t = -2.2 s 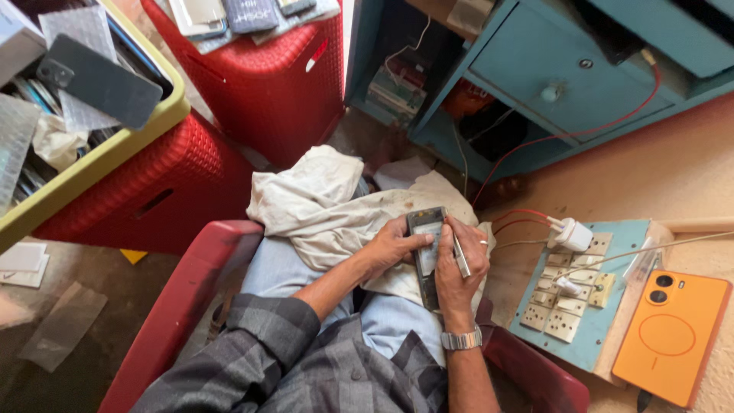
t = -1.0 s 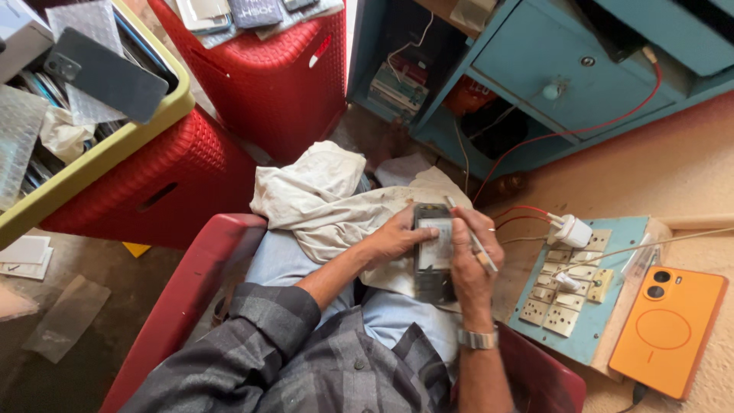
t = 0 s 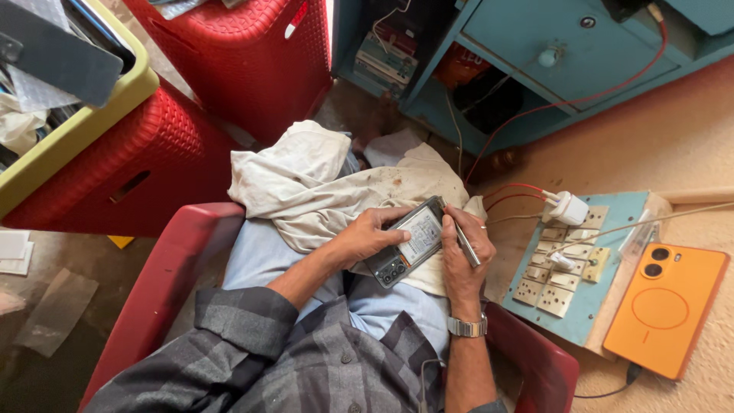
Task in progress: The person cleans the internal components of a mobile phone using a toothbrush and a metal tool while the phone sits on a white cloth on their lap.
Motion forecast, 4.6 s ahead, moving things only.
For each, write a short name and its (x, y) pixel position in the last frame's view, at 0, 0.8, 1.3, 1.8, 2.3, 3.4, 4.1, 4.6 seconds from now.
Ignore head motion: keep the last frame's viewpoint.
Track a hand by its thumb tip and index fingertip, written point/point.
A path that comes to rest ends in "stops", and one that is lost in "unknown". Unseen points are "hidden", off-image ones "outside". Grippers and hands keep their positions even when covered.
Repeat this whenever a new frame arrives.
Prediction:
slim silver metal tool: (461, 237) (456, 240) (449, 249) (447, 248) (448, 249) (425, 257) (420, 262) (419, 262)
left hand: (407, 237)/(418, 213) (404, 236)/(416, 215) (405, 235)/(418, 214) (404, 232)/(417, 214) (403, 232)/(416, 216) (386, 244)/(382, 202) stops
right hand: (446, 219)/(450, 208) (441, 223)/(445, 210) (431, 233)/(434, 216) (429, 231)/(433, 216) (431, 233)/(434, 218) (405, 239)/(406, 225) (401, 243)/(402, 229) (400, 243)/(400, 229)

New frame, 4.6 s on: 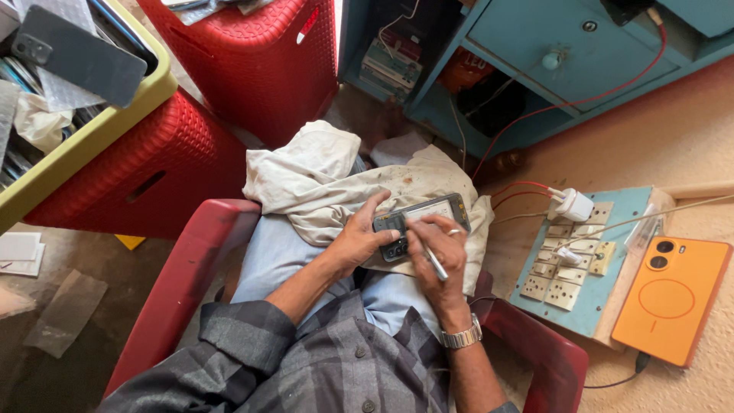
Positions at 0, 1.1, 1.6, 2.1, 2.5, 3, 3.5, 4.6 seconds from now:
slim silver metal tool: (429, 252) (432, 248) (436, 244) (443, 242) (467, 234) (448, 239) (407, 250) (478, 228)
left hand: (397, 236)/(392, 193) (399, 232)/(393, 190) (398, 232)/(394, 190) (398, 231)/(393, 190) (398, 230)/(393, 190) (397, 232)/(392, 189) (394, 228)/(392, 186) (405, 223)/(406, 200)
right hand: (410, 234)/(410, 220) (415, 230)/(416, 215) (422, 227)/(422, 215) (428, 228)/(430, 215) (458, 217)/(462, 205) (437, 223)/(439, 208) (389, 239)/(388, 224) (461, 215)/(461, 200)

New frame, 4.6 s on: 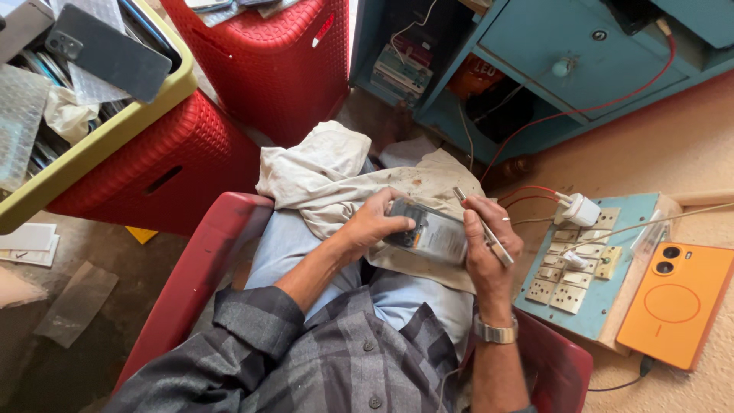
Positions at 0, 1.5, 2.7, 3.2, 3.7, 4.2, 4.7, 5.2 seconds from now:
opened black smartphone with exposed battery: (430, 233) (430, 229) (412, 247) stops
slim silver metal tool: (484, 228) (442, 228) (476, 238) (468, 247) stops
left hand: (412, 223)/(414, 200) (425, 225)/(426, 204) (426, 249)/(423, 228) (421, 245)/(430, 222) stops
right hand: (468, 215)/(468, 200) (423, 215)/(423, 199) (454, 225)/(457, 210) (450, 236)/(451, 222) stops

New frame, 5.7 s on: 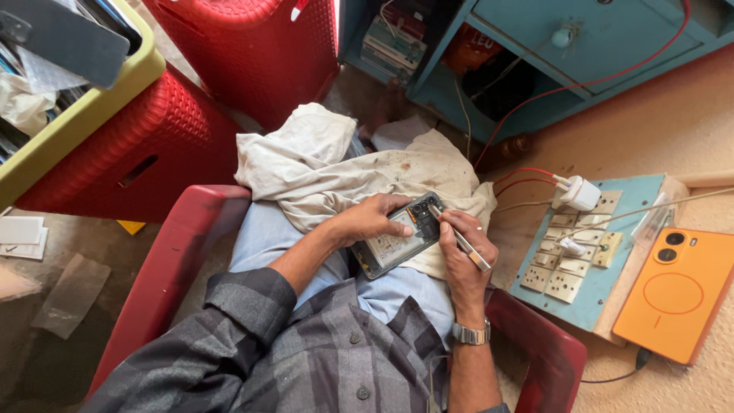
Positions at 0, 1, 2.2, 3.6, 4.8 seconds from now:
slim silver metal tool: (462, 240) (449, 243) (447, 247) (480, 249) (473, 242)
right hand: (443, 224)/(443, 214) (432, 229)/(433, 217) (430, 233)/(434, 220) (457, 240)/(455, 227) (449, 237)/(448, 223)

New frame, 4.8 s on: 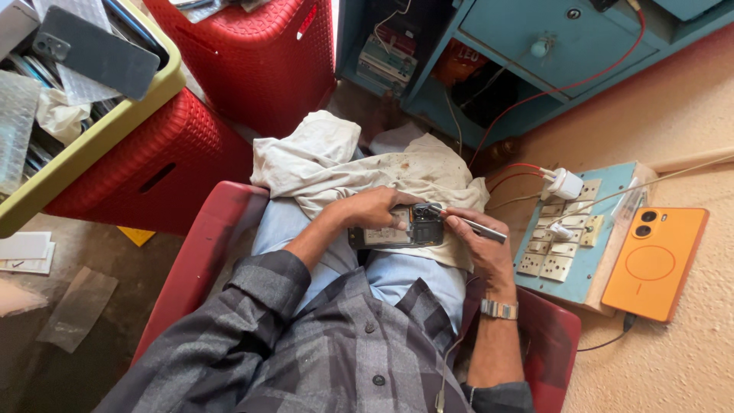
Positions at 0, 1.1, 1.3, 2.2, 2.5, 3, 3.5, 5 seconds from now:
opened black smartphone with exposed battery: (396, 227) (395, 229) (394, 235) (395, 231) (393, 230) (392, 228) (403, 190) (410, 195)
slim silver metal tool: (473, 225) (493, 198) (492, 217) (469, 239) (467, 244) (471, 240) (661, 52) hidden
left hand: (403, 231)/(425, 201) (401, 235)/(428, 204) (400, 238)/(423, 207) (401, 233)/(422, 200) (399, 234)/(423, 202) (398, 231)/(419, 199) (404, 188)/(408, 176) (400, 145)/(425, 139)
right hand: (451, 222)/(448, 210) (471, 198)/(463, 193) (469, 211)/(465, 202) (453, 229)/(451, 217) (449, 233)/(447, 223) (456, 228)/(451, 218) (650, 51)/(628, 58) (427, 214)/(431, 192)

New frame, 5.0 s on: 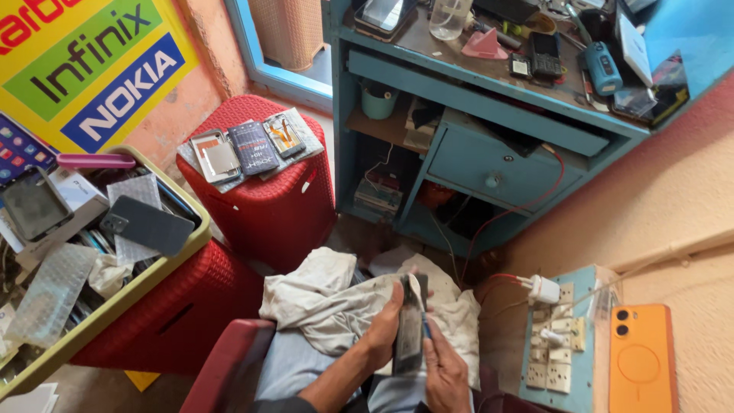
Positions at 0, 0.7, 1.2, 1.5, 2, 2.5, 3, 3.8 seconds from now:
opened black smartphone with exposed battery: (409, 325) (408, 318) (405, 311) (400, 311) (400, 333) (397, 328) (391, 336) (389, 333)
blue and white toothbrush: (423, 315) (418, 321) (411, 311) (425, 313) (451, 297) (429, 303) (438, 292) (429, 295)
left hand: (394, 282)/(416, 272) (382, 276)/(413, 258) (370, 270)/(410, 253) (367, 267)/(406, 250) (384, 273)/(435, 290) (380, 268)/(431, 291) (375, 272)/(426, 289) (381, 278)/(422, 292)
right hand: (427, 342)/(428, 319) (423, 340)/(422, 320) (422, 339)/(419, 313) (435, 339)/(432, 313) (469, 309)/(461, 294) (457, 313)/(448, 298) (460, 303)/(450, 285) (456, 309)/(442, 292)

